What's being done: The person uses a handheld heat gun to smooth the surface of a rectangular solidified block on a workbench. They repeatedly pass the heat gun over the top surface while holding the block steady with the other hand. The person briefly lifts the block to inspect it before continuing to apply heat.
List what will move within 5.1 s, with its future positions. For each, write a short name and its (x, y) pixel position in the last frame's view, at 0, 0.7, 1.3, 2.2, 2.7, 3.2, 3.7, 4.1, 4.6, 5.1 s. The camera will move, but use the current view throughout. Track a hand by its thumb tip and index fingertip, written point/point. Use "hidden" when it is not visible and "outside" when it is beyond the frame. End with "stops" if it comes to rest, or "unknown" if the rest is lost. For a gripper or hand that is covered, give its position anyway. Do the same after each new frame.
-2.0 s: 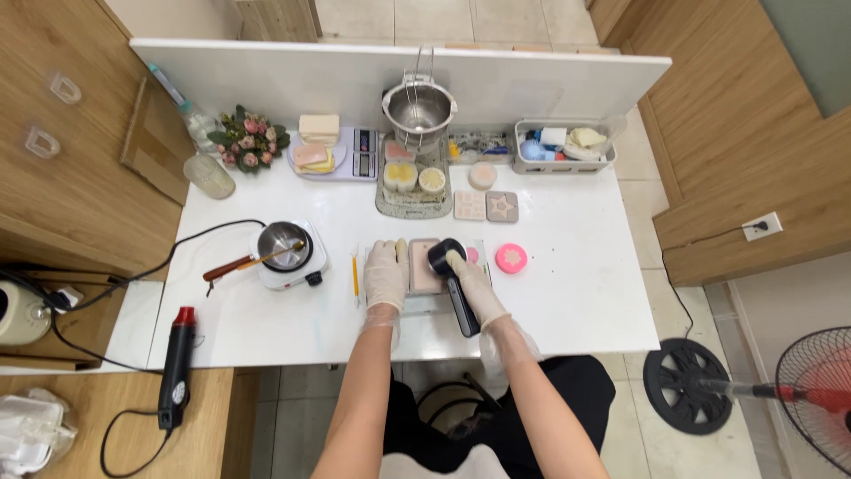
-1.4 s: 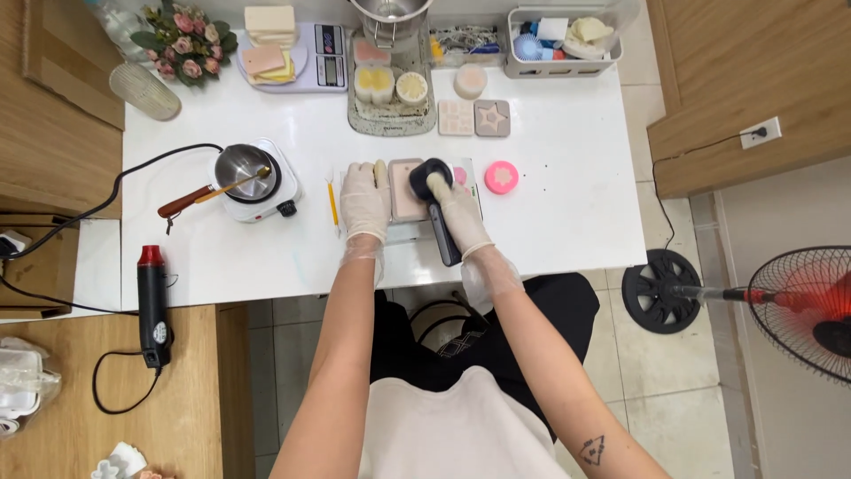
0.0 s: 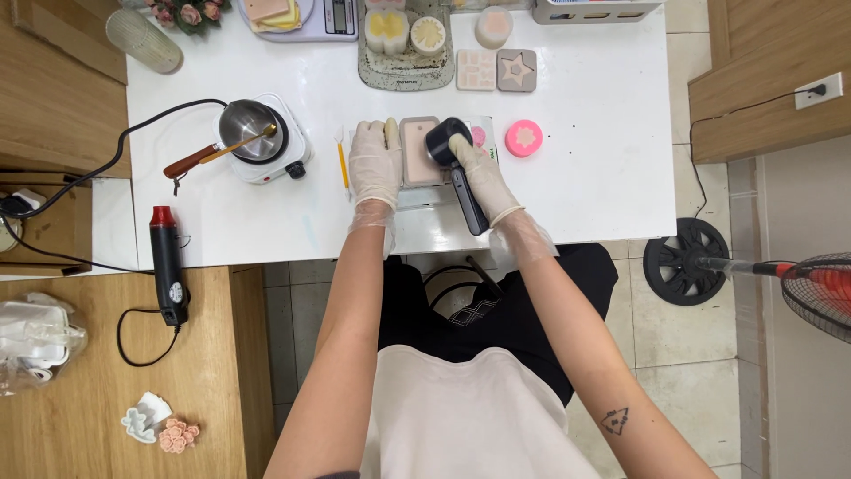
black round-headed handheld blower: (457, 174) (462, 179) (456, 179) (471, 176) (469, 181) (477, 176) (465, 177) (459, 183) (457, 180) (461, 177)
right hand: (456, 135)/(443, 159) (453, 148)/(443, 163) (451, 142)/(445, 164) (480, 129)/(446, 154) (481, 132)/(446, 148) (491, 130)/(454, 153) (459, 144)/(446, 156) (455, 141)/(446, 150) stops

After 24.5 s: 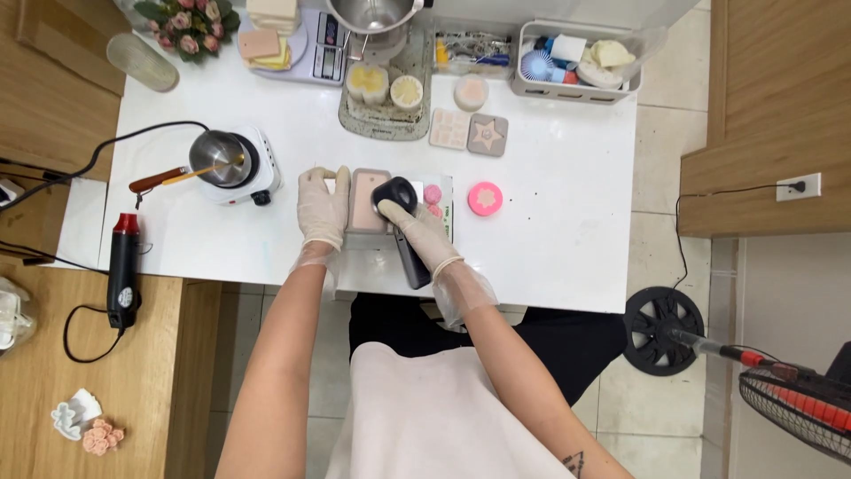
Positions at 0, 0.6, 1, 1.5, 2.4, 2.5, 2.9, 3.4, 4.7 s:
black round-headed handheld blower: (400, 233) (384, 242) (385, 234) (387, 223) stops
left hand: (346, 171)/(332, 177) (339, 174)/(325, 182) (339, 174)/(327, 183) (340, 174)/(328, 182) (336, 175)/(325, 184) (336, 175)/(323, 184) (334, 175)/(320, 184) stops
right hand: (384, 205)/(392, 211) (370, 208)/(378, 216) (372, 201)/(384, 212) (369, 187)/(387, 202) (369, 190)/(387, 195) (368, 191)/(389, 197) (371, 200)/(382, 203) (367, 207)/(379, 212) (365, 207)/(378, 210)

